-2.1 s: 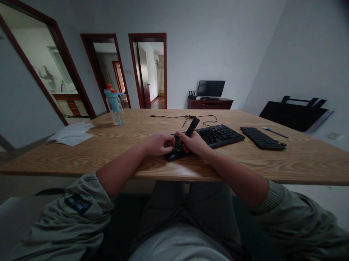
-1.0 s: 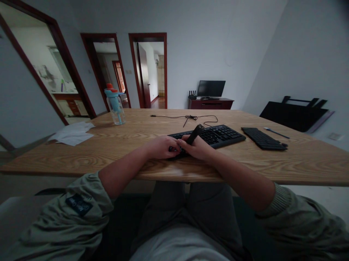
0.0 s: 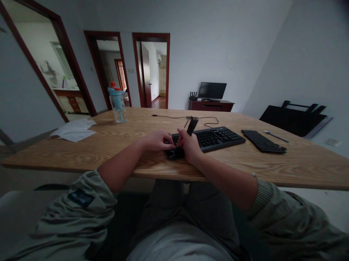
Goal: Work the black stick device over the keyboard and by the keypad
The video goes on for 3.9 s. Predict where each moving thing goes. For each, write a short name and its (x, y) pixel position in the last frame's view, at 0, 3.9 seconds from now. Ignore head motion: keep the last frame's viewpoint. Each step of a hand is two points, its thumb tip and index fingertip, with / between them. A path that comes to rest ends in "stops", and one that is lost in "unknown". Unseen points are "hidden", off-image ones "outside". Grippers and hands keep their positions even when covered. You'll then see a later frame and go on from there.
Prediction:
black stick device: (191, 128) (335, 141)
left hand: (173, 142)/(171, 144) (149, 120)/(149, 127)
right hand: (178, 129)/(181, 139) (316, 144)/(313, 141)

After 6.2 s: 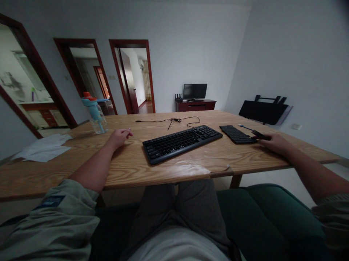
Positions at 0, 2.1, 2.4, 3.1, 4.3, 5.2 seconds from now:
black stick device: hidden (267, 133) (259, 118) (171, 134) stops
left hand: (131, 129)/(132, 136) (133, 130)/(134, 137) (140, 132)/(139, 139) (154, 145)/(151, 148) (157, 153)/(157, 153) (157, 155)/(154, 154)

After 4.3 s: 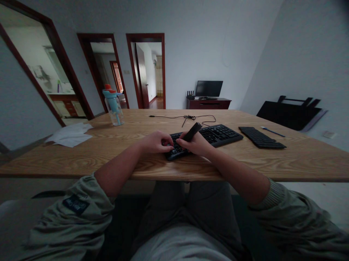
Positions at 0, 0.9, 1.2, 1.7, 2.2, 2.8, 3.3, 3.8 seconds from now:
black stick device: (191, 133) (190, 132) (190, 135) (189, 135) (188, 132) (180, 129) (174, 128) (173, 127)
left hand: (173, 149)/(172, 148) (173, 151)/(170, 150) (173, 151)/(170, 150) (170, 153)/(173, 153) (170, 155)/(170, 155) (167, 154)/(169, 152) (166, 154)/(167, 152) unknown
right hand: (177, 142)/(180, 146) (176, 139)/(180, 144) (176, 145)/(180, 147) (177, 145)/(180, 147) (176, 133)/(178, 139) (170, 133)/(172, 139) (167, 133)/(167, 139) (165, 131)/(165, 138)

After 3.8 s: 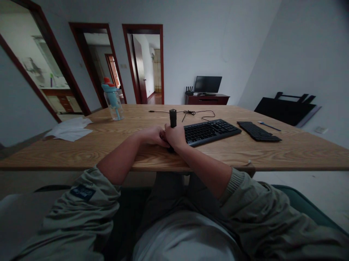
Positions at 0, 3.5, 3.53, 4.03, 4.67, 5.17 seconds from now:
black stick device: (173, 121) (286, 126) (287, 126) (282, 128) stops

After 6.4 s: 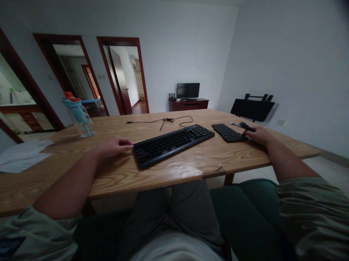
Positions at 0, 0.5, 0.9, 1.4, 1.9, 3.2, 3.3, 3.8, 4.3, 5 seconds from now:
black stick device: (248, 128) (247, 127) (247, 127) (249, 126) (252, 125) (155, 135) (155, 136) (158, 137) (158, 137) (155, 138)
left hand: (135, 148)/(134, 150) (135, 148)/(134, 150) (135, 149)/(134, 150) (135, 148)/(134, 151) (135, 149)/(134, 150) (140, 153)/(140, 151) (141, 155)/(143, 153) (140, 158)/(142, 159) stops

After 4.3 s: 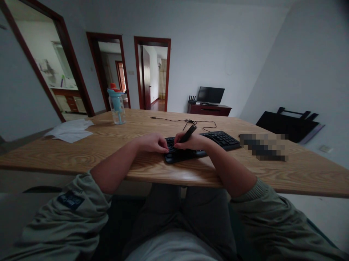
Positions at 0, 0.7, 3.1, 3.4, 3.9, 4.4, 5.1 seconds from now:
black stick device: (187, 135) (185, 136) (187, 124) (198, 124) (214, 119) (199, 141) (280, 166)
left hand: (167, 154)/(167, 153) (167, 153)/(166, 154) (165, 145)/(167, 143) (165, 144)/(167, 143) (167, 141)/(165, 144) (160, 134)/(156, 137) (159, 133)/(156, 135)
right hand: (177, 148)/(176, 146) (176, 129)/(177, 135) (178, 125)/(180, 130) (186, 124)/(187, 128) (201, 121)/(200, 121) (199, 147)/(193, 144) (274, 168)/(267, 163)

